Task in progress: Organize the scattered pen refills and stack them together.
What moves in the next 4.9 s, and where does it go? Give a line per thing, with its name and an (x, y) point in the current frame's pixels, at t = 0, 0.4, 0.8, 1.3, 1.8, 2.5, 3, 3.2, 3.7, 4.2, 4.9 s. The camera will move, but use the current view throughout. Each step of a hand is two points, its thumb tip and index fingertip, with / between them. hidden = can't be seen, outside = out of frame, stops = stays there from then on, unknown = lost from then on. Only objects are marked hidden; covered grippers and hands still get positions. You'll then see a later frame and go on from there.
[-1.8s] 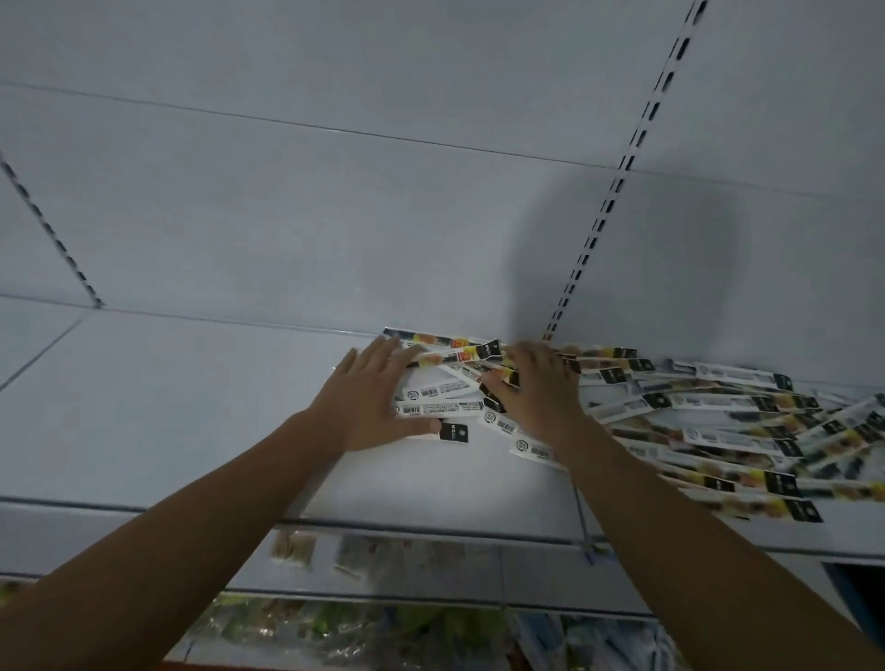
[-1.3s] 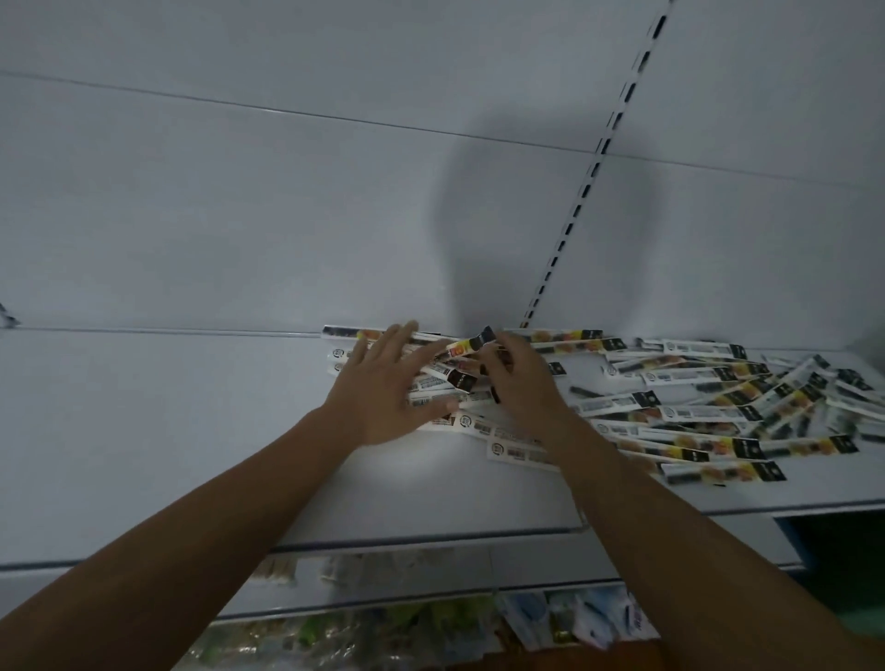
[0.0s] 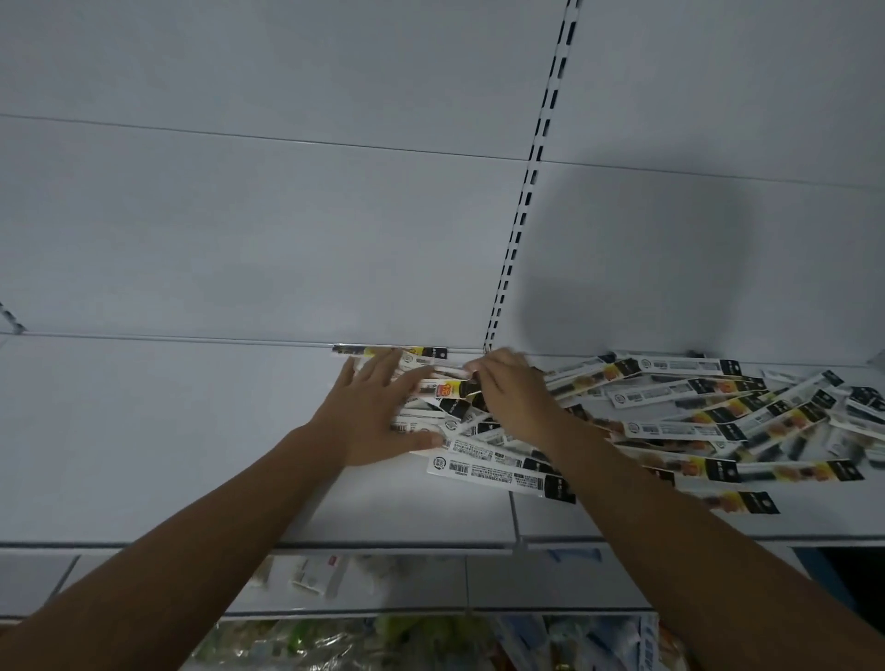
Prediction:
pile of packaged pen refills: (454, 412) (457, 409) (461, 405) (478, 406) (505, 409) (564, 419) (570, 414) (564, 406) (565, 409) (569, 413) (595, 403)
left hand: (440, 436)/(429, 362) (432, 420)/(425, 350) (457, 407)/(454, 368) (457, 449)/(450, 369) (456, 440)/(441, 361) (551, 419)/(522, 371) (559, 446)/(541, 379) (554, 430)/(542, 369) (543, 457)/(537, 365) (544, 442)/(537, 366) (580, 407)/(582, 377)
right hand: (482, 369)/(468, 371) (488, 445)/(490, 372) (452, 428)/(470, 355) (504, 459)/(523, 372) (582, 432)/(594, 369) (590, 400)/(577, 387) (549, 480)/(557, 386) (539, 447)/(566, 364) (615, 452)/(618, 396) (586, 494)/(595, 388) (578, 449)/(572, 400)

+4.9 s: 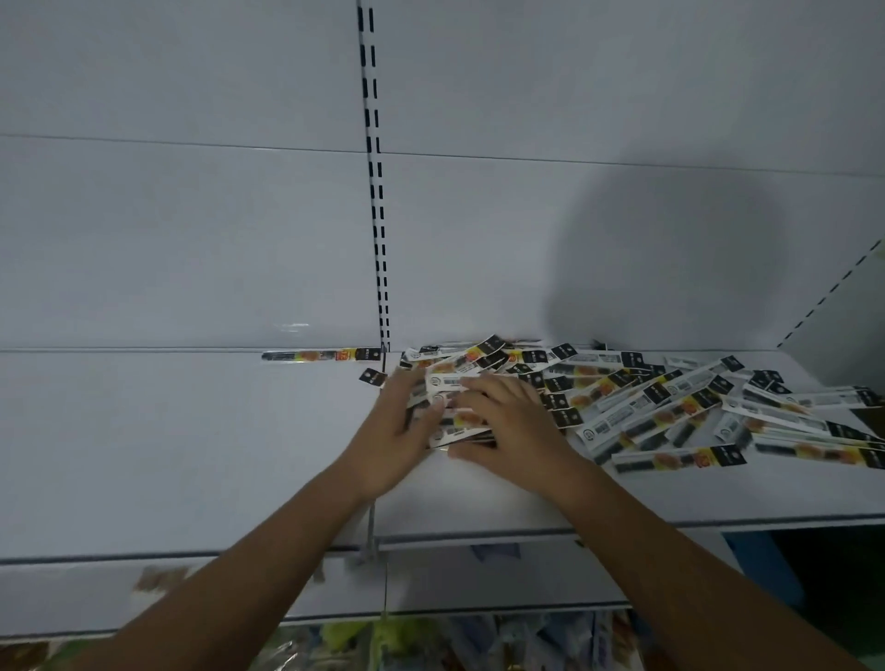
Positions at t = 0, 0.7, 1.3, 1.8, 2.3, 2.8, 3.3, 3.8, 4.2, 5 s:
pile of packaged pen refills: (463, 397) (465, 401) (499, 404) (496, 402) (492, 400) (505, 388) (538, 387) (553, 389) stops
packaged pen refill: (321, 356) (337, 349) (479, 355) hidden hidden hidden hidden hidden hidden hidden
left hand: (441, 401)/(445, 371) (309, 362)/(318, 358) (504, 375)/(500, 365) (499, 383)/(500, 367) (478, 422)/(477, 362) (430, 419)/(415, 355) (505, 375)/(482, 361) (526, 447)/(507, 365) (549, 427)/(518, 362) (579, 446)/(583, 396)
right hand: (447, 444)/(451, 395) (486, 428)/(490, 399) (502, 456)/(515, 402) (499, 434)/(497, 411) (489, 449)/(502, 364) (588, 405)/(604, 356) (583, 378)/(596, 369) (629, 383)/(637, 353) (608, 375)/(616, 363) (646, 453)/(642, 424)

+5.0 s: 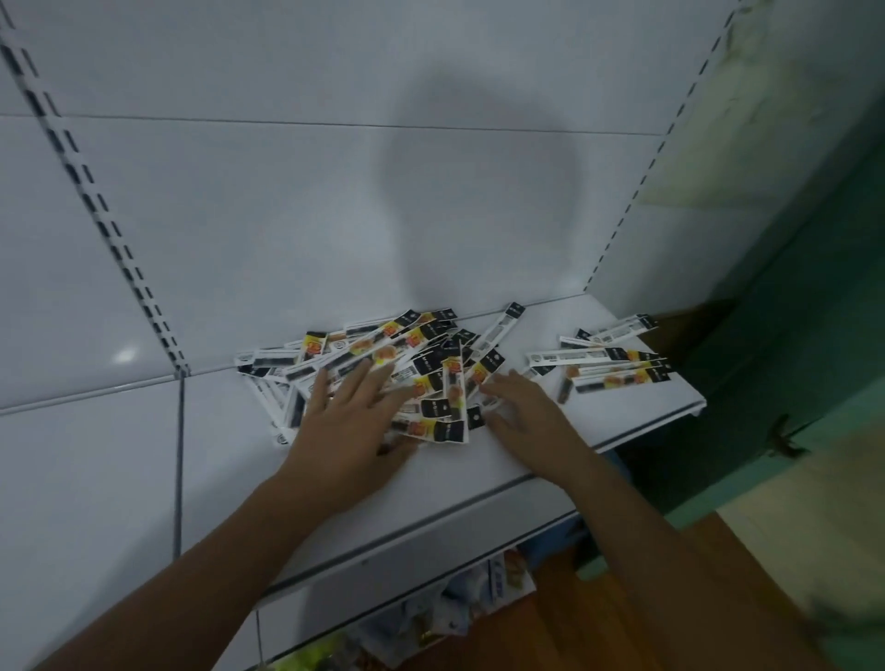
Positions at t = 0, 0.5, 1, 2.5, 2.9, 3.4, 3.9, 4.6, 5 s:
pile of packaged pen refills: (384, 380) (394, 372) (415, 367) (447, 371) (430, 365) (411, 370) (417, 370) (389, 382) (390, 380)
small bunch of packaged pen refills: (604, 361) (605, 358) (538, 368) (515, 379) hidden hidden hidden hidden hidden
packaged pen refill: hidden hidden hidden hidden (541, 323) (526, 323) (540, 312) (403, 335) (410, 334)
few packaged pen refills: hidden hidden hidden hidden (306, 390) (300, 397) (294, 430) (281, 451) (226, 358)
left hand: (419, 434)/(418, 379) (478, 443)/(478, 381) (478, 422)/(465, 379) (452, 416)/(423, 353) (440, 382)/(396, 348) (322, 394)/(283, 369) (301, 468)/(272, 411) (271, 476)/(261, 466) (218, 372)/(220, 391)
right hand: (487, 418)/(482, 390) (575, 372)/(576, 343) (530, 382)/(528, 357) (539, 406)/(520, 331) (453, 404)/(446, 352) (528, 336)/(529, 309) (564, 320)/(556, 324) (424, 357)/(409, 333) (432, 358)/(417, 336)

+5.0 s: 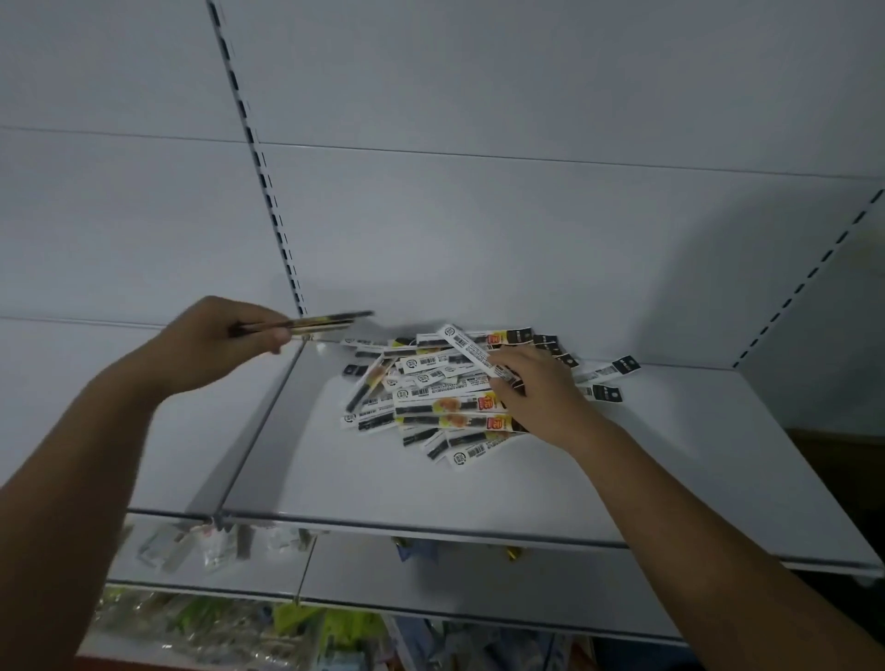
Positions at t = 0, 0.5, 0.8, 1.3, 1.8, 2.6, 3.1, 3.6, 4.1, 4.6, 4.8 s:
pile of packaged pen refills: (449, 390) (470, 394) (452, 389) (453, 390) (480, 390) (485, 375) (482, 376) (477, 380) (486, 383) stops
few packaged pen refills: (304, 324) (482, 352) (460, 351) (460, 351) hidden hidden hidden hidden hidden hidden hidden
packaged pen refill: (366, 386) (366, 371) (366, 364) (354, 317) (477, 354) hidden hidden hidden hidden hidden hidden
left hand: (294, 331)/(291, 346) (457, 371)/(465, 347) (383, 379)/(368, 343) (328, 334)/(351, 329) (472, 373)/(484, 339) (459, 425)/(462, 346) (473, 388)/(462, 344) (484, 438)/(467, 356) (442, 403)/(425, 343) (452, 364)/(421, 334) (430, 353)/(401, 334)
right hand: (493, 381)/(488, 358) (524, 365)/(523, 344) (515, 366)/(510, 350) (492, 372)/(491, 349) (539, 375)/(546, 352) (515, 427)/(531, 357) (532, 403)/(543, 368) (561, 394)/(589, 371) (590, 387)/(600, 371) (543, 368)/(552, 359) (576, 360)/(575, 356)

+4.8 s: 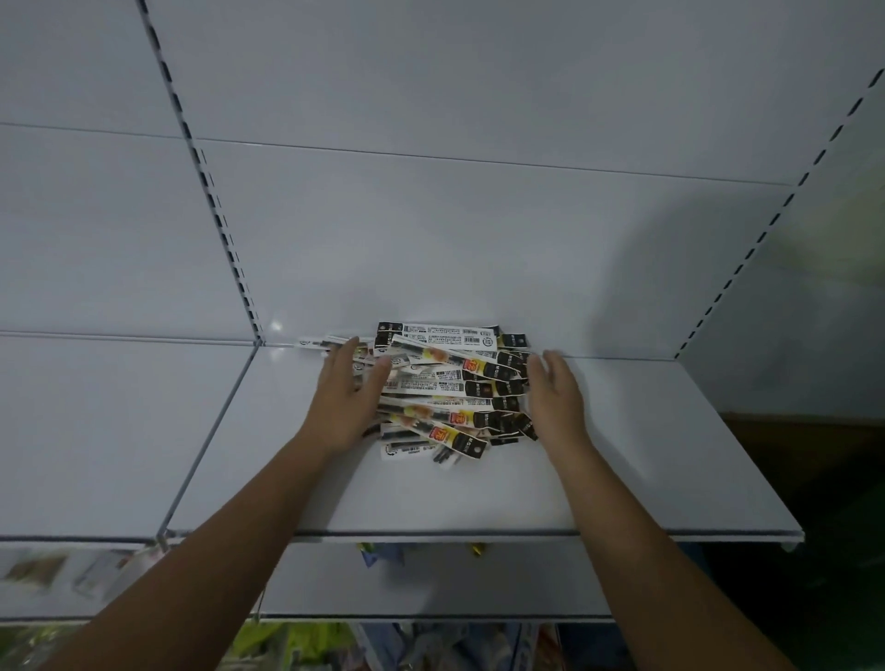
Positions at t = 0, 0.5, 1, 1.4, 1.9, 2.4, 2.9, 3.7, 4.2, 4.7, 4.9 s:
left hand: (388, 355)/(359, 337) (419, 428)/(418, 374) (428, 418)/(429, 393) (424, 436)/(425, 376) (383, 378)/(361, 342) (377, 328)/(377, 341) (397, 324)/(395, 336) (394, 363)/(390, 332) (408, 380)/(412, 357) (419, 359)/(401, 329) (427, 356)/(406, 328)
right hand: (531, 357)/(530, 353) (507, 404)/(496, 382) (447, 438)/(458, 417) (435, 468)/(443, 420) (468, 441)/(464, 405) (495, 327)/(489, 338) (494, 333)/(482, 349) (413, 395)/(408, 379) (447, 379)/(440, 367) (540, 361)/(533, 344) (539, 332)/(527, 322)

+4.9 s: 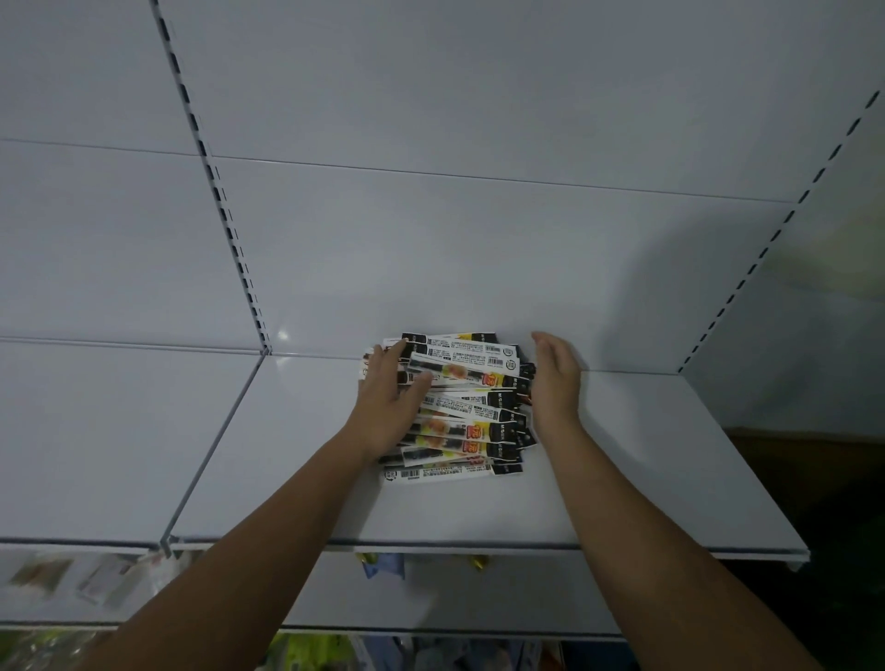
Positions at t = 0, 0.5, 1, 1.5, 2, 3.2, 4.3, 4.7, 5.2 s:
pile of packaged pen refills: (456, 405) (455, 404) (454, 406) (456, 408) (455, 409) (446, 379) (456, 393) stops
left hand: (429, 367)/(409, 339) (438, 367)/(421, 335) (405, 347)/(386, 334) (439, 357)/(411, 333) (429, 381)/(447, 361) (445, 430)/(433, 337) (428, 345)/(414, 337) (429, 341)/(421, 340) (427, 342)/(422, 340)
right hand: (541, 345)/(529, 334) (536, 398)/(530, 383) (532, 350)/(516, 358) (505, 354)/(495, 353) (486, 381)/(474, 363) (456, 428)/(472, 330) (494, 348)/(498, 350) (507, 342)/(511, 350) (504, 341)/(495, 356)

